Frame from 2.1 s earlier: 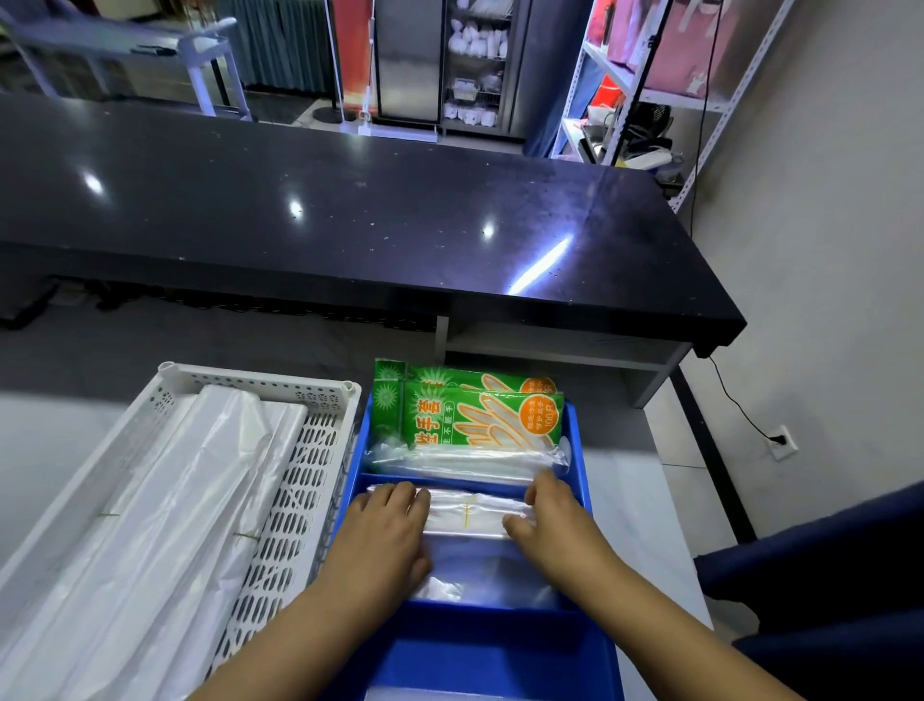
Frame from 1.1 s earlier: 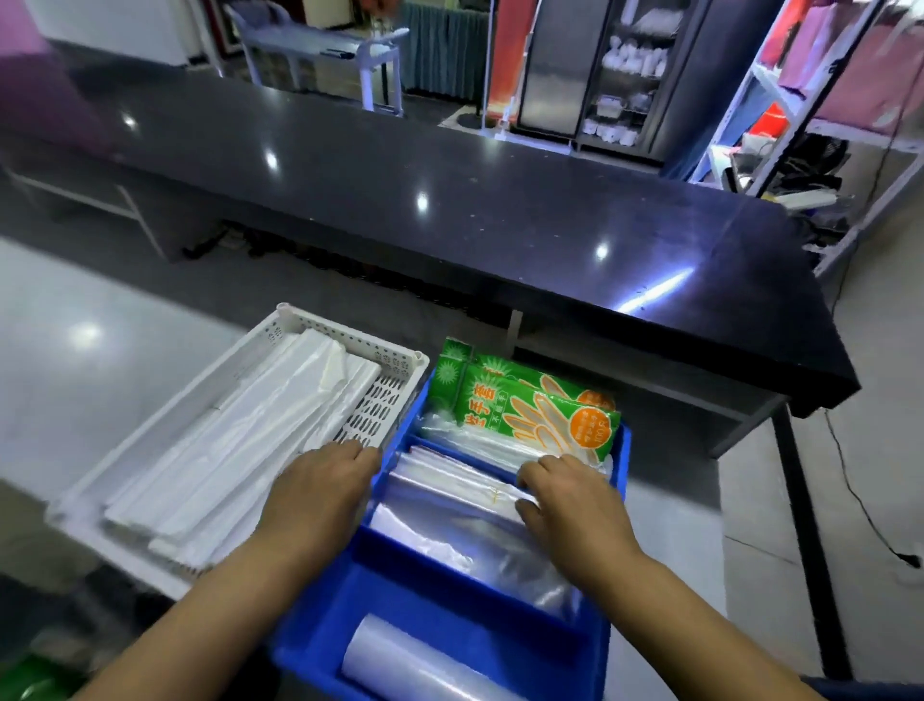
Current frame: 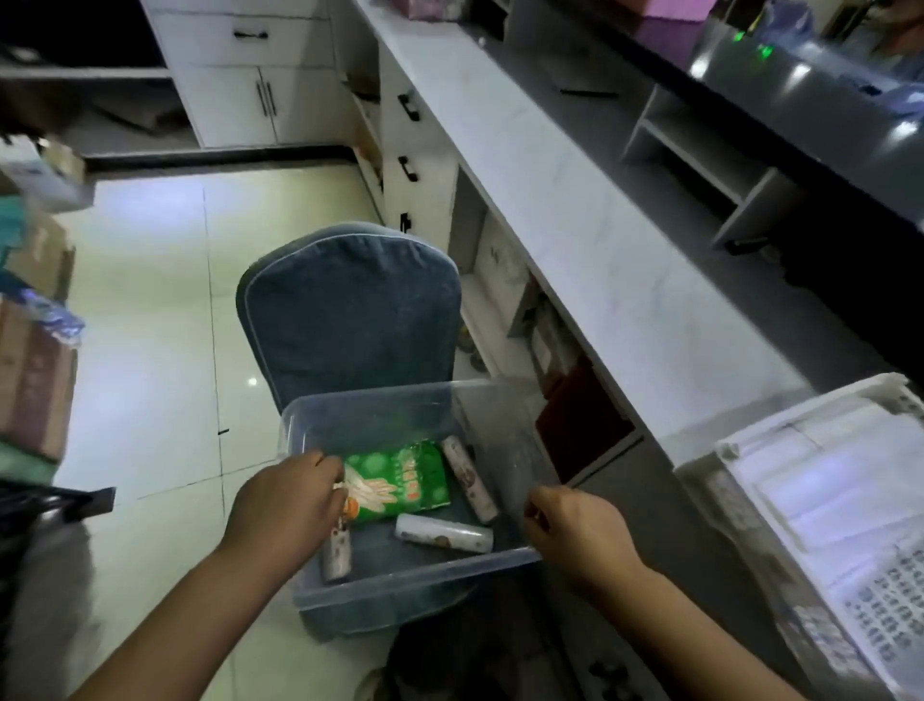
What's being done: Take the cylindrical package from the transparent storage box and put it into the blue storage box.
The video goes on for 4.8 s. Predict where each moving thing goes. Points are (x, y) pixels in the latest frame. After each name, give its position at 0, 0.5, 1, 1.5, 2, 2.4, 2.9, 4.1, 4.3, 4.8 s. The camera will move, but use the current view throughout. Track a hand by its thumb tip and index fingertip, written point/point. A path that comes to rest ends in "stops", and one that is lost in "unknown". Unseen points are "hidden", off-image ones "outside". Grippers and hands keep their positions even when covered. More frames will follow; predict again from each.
white roll with bear label: (443, 533) (443, 533) (424, 530) (387, 468) (263, 449) (222, 481) (251, 457) (787, 588) (907, 634) outside
white roll with bear label: (336, 546) (336, 546) (336, 546) (336, 546) (336, 546) (345, 537) (379, 488) outside outside outside
left hand: (347, 481)/(344, 475) (307, 497)/(303, 495) (336, 498)/(336, 498) (367, 478)/(365, 476) (275, 441)/(254, 435) (232, 471)/(214, 464) (262, 451)/(243, 441) (831, 610)/(793, 556) outside/(904, 601) outside
right hand: (524, 510)/(531, 513) (451, 498)/(451, 503) (441, 526)/(439, 513) (401, 471)/(389, 465) (348, 477)/(346, 472) (317, 542)/(326, 529) (362, 498)/(367, 490) outside outside outside

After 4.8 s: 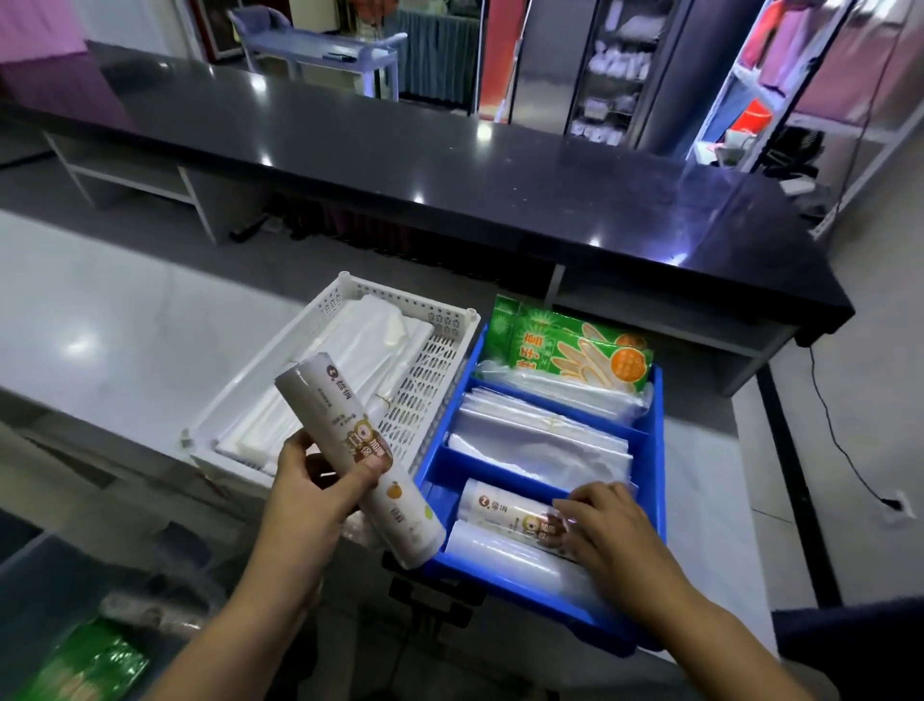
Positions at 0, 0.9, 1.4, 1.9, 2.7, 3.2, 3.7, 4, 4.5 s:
white roll with bear label: (361, 460) (607, 459) (611, 457) (565, 495) (520, 557) (519, 568) (519, 568) (519, 568) hidden
white roll with bear label: (523, 519) (523, 498) (523, 498) (523, 498) (523, 498) hidden hidden hidden hidden
plain plastic film roll: (523, 565) (548, 577) (548, 550) (382, 354) (424, 378) (531, 505) (528, 529) (554, 542) (554, 542)
left hand: (384, 463)/(342, 425) (471, 523)/(471, 504) (484, 523)/(512, 474) (309, 331)/(307, 305) (363, 357)/(360, 327) (476, 489)/(480, 454) (460, 504)/(473, 465) (373, 487)/(383, 455) outside
right hand: (555, 520)/(544, 491) (595, 519)/(631, 478) (596, 518)/(636, 479) (581, 559)/(596, 509) (555, 564)/(568, 518) (557, 547)/(568, 484) (561, 556)/(565, 501) (516, 476)/(508, 448) (227, 565)/(235, 542)

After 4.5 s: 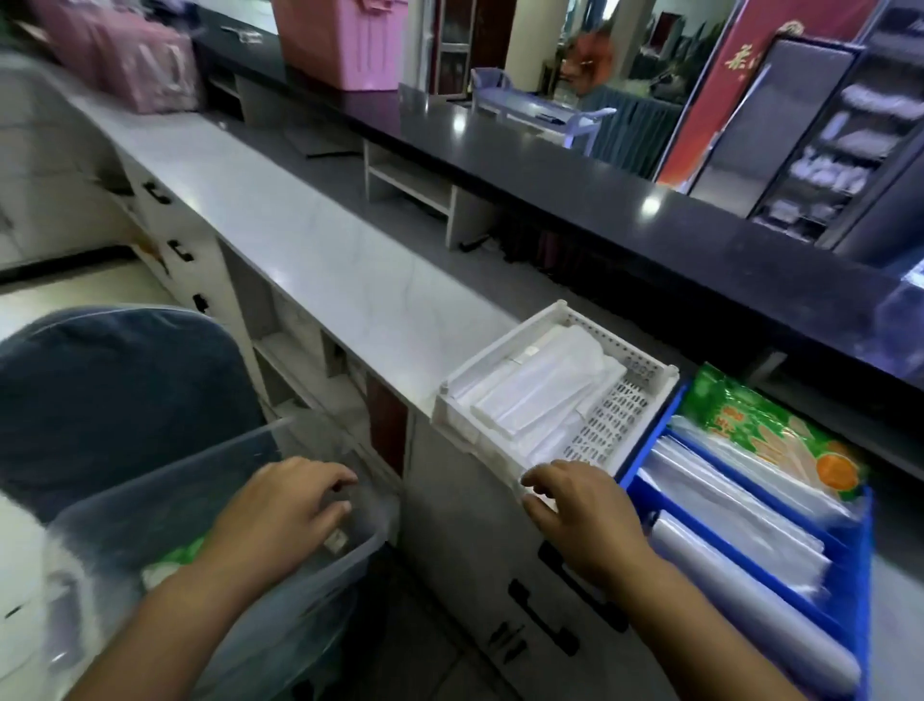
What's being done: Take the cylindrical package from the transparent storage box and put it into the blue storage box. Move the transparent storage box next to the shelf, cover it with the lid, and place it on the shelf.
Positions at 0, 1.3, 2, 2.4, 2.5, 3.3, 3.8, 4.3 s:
transparent storage box: (217, 556) (268, 557) (258, 612) (257, 681) outside outside outside outside
left hand: (330, 507)/(341, 479) (92, 450)/(115, 439) (152, 475)/(173, 455) (191, 513)/(178, 507) (200, 552)/(189, 544) outside outside outside
right hand: (506, 488)/(504, 476) (241, 493)/(235, 501) (207, 620)/(238, 619) outside outside unknown

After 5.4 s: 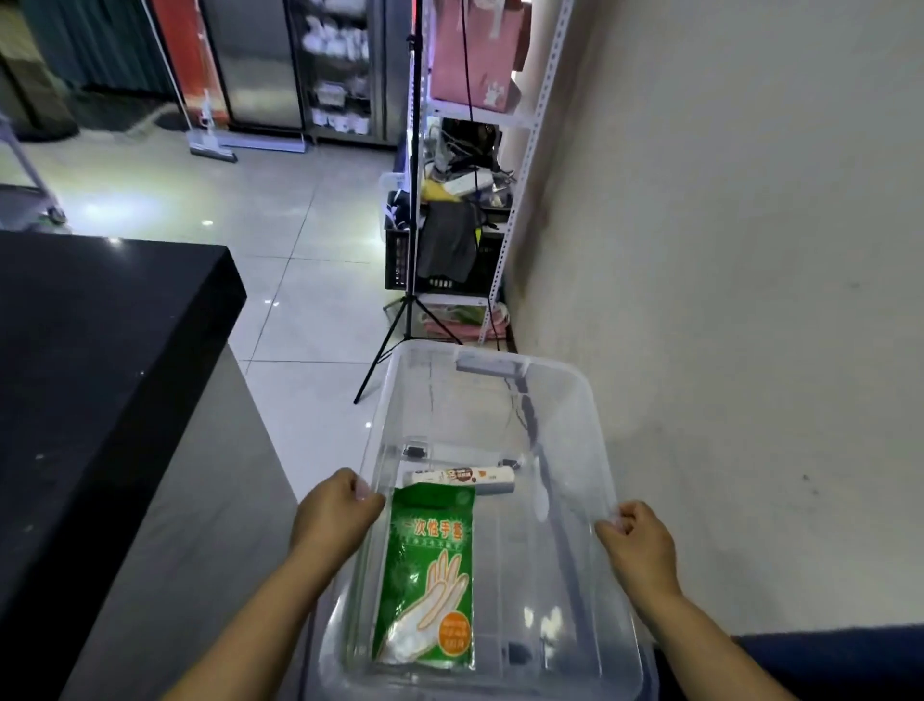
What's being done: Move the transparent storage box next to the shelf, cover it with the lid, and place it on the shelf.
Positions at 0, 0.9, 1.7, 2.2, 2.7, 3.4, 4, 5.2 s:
transparent storage box: (484, 528) (382, 253) (223, 166) (221, 131) (257, 105) (309, 123) (333, 182) (343, 204)
left hand: (372, 487)/(361, 496) (318, 255)/(315, 257) (159, 153)/(152, 163) (173, 112)/(164, 115) (218, 92)/(211, 91) (285, 110)/(280, 106) (310, 174)/(308, 173) (337, 183)/(339, 185)
right hand: (596, 516)/(603, 514) (439, 231)/(439, 226) (282, 152)/(281, 146) (273, 126)/(272, 120) (298, 105)/(300, 103) (341, 132)/(344, 132) (359, 189)/(363, 190) (371, 185)/(374, 184)

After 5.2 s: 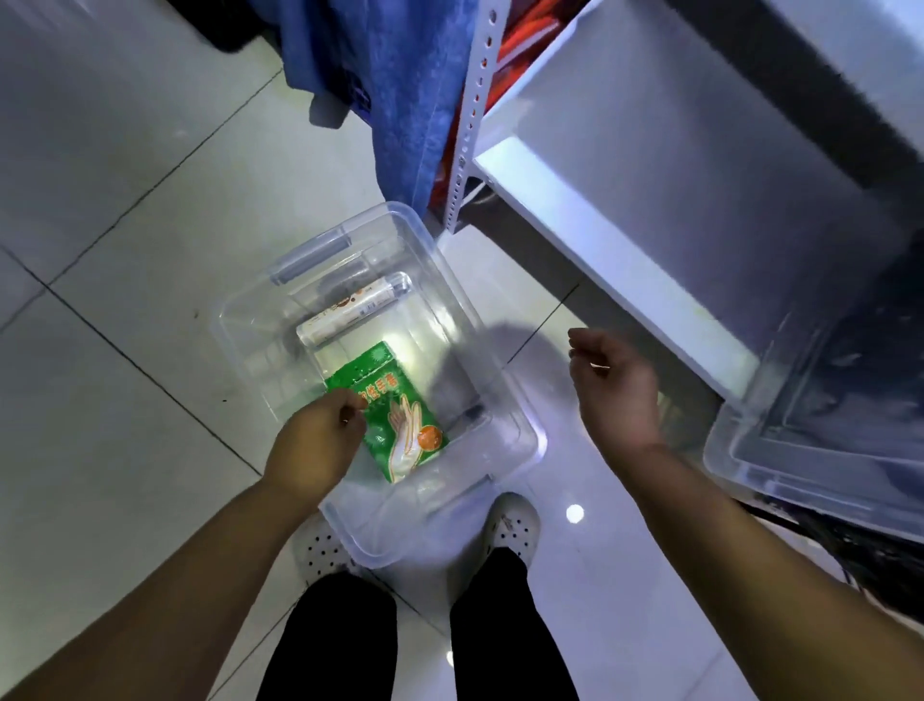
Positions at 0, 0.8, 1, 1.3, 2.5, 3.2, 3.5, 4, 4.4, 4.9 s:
transparent box lid: (823, 397) (922, 423) (900, 435) (720, 309) (368, 382) (392, 365) (388, 365) (390, 363) (386, 364) (402, 366)
left hand: (363, 409)/(369, 401) (546, 441)/(556, 428) (522, 443)/(534, 431) (480, 420)/(504, 412) (297, 437)/(275, 449) (330, 440)/(318, 443) (368, 456)/(317, 394) (394, 471)/(396, 403) (375, 428)/(364, 372) (305, 266)/(287, 265)
right hand: (593, 356)/(581, 330) outside outside (719, 494)/(732, 487) (528, 440)/(541, 410) (541, 412)/(564, 403) (491, 470)/(538, 466) (475, 477)/(491, 488) (453, 440)/(482, 417) (362, 366)/(368, 318)

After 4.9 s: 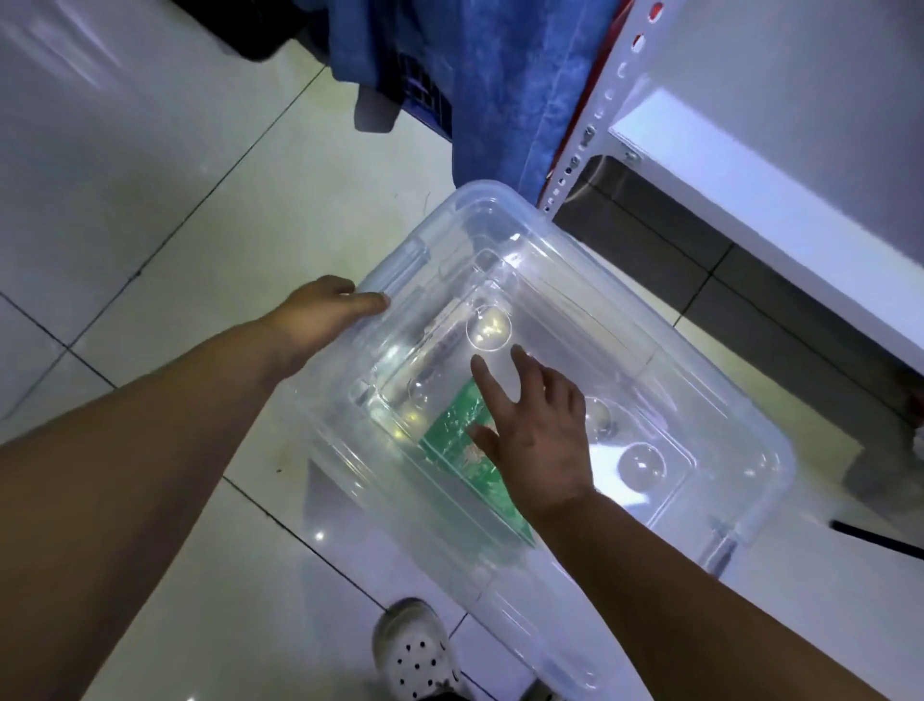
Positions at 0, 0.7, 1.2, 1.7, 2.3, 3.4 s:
transparent storage box: (531, 434) (531, 434) (532, 489) outside outside outside
transparent box lid: (534, 426) (535, 425) (535, 484) outside hidden outside
left hand: (393, 297)/(362, 298) (362, 328)/(324, 290) (417, 554)/(406, 555) outside outside outside
right hand: (480, 432)/(486, 363) (532, 411)/(537, 350) (720, 466)/(739, 443) outside outside outside

